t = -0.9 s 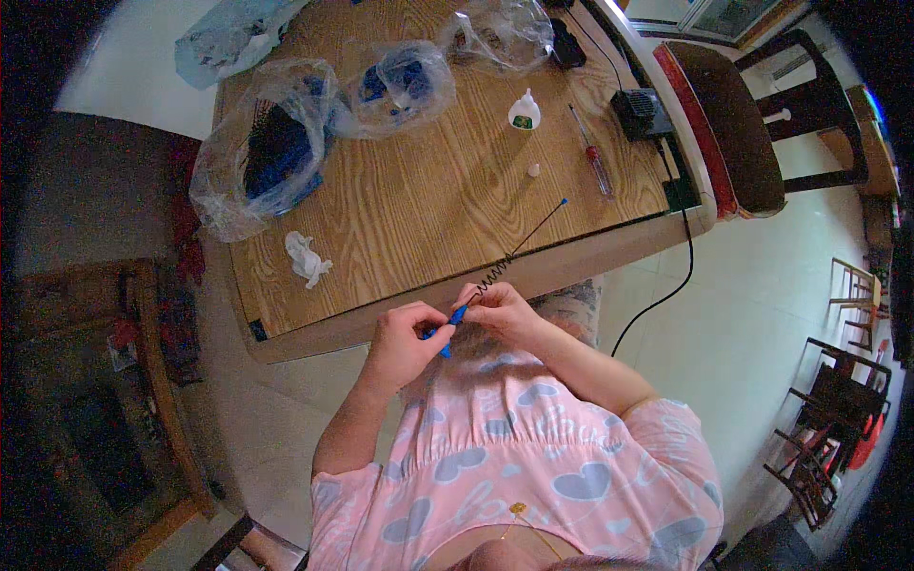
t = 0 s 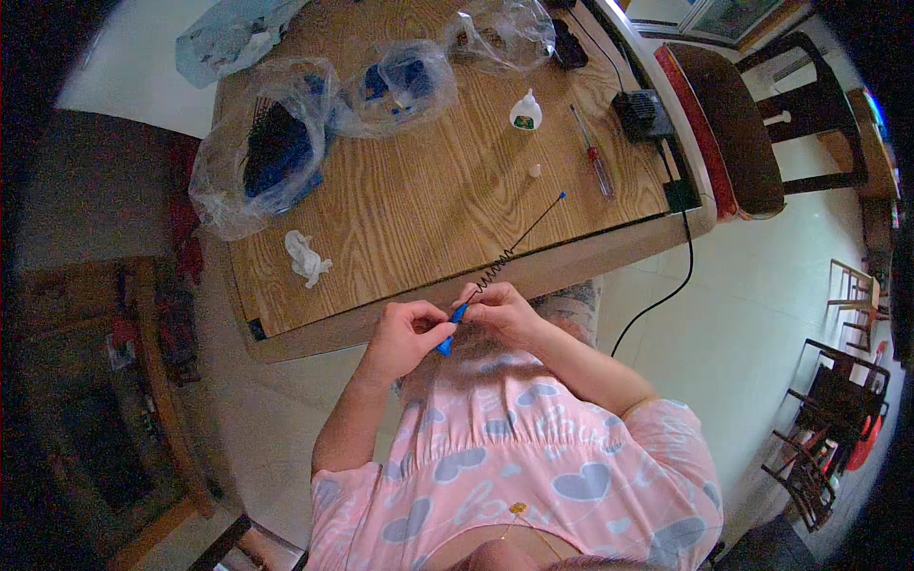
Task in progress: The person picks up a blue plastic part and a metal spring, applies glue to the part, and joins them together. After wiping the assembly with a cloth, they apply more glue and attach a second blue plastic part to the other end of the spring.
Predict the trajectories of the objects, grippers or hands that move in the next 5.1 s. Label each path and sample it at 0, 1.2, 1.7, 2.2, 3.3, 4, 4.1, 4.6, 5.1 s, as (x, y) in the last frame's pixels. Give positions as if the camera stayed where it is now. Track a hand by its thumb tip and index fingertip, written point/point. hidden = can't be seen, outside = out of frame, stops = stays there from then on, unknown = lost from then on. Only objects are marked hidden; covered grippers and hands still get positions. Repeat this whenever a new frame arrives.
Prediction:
left hand: (451, 328)/(448, 324) (452, 328)/(449, 324) (451, 328)/(448, 324) (449, 328)/(447, 323) (450, 327)/(447, 322) (450, 326)/(446, 322) (450, 326)/(445, 322) (450, 326)/(447, 321) (437, 319)/(431, 316)

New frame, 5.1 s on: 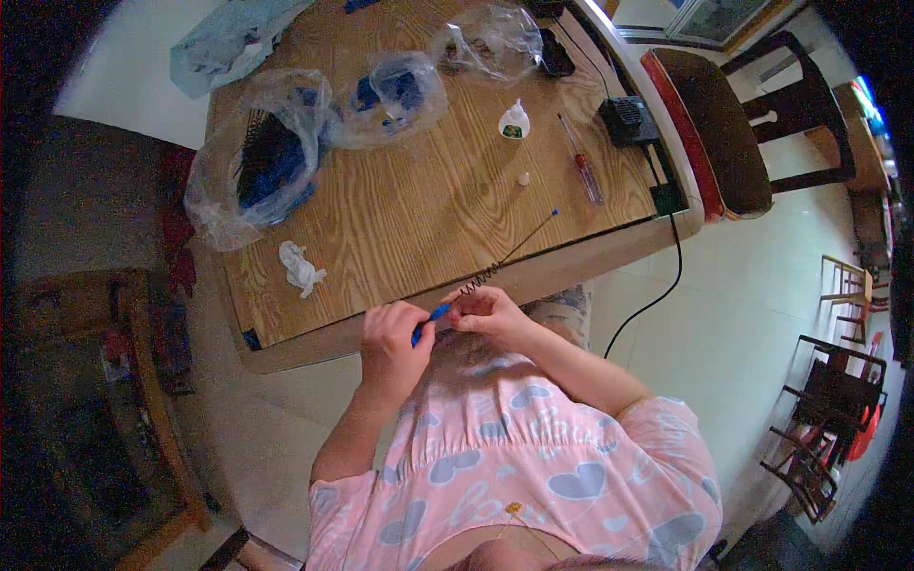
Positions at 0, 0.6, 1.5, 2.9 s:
black spring antenna with blue plastic base and tip: (476, 283) (484, 287) (453, 277) (459, 274)
left hand: (431, 326)/(424, 323) (431, 323)/(430, 317) (439, 333)/(449, 337) (444, 330)/(453, 327)
right hand: (457, 323)/(443, 304) (452, 311)/(445, 307) (458, 305)/(445, 304) (454, 313)/(451, 323)

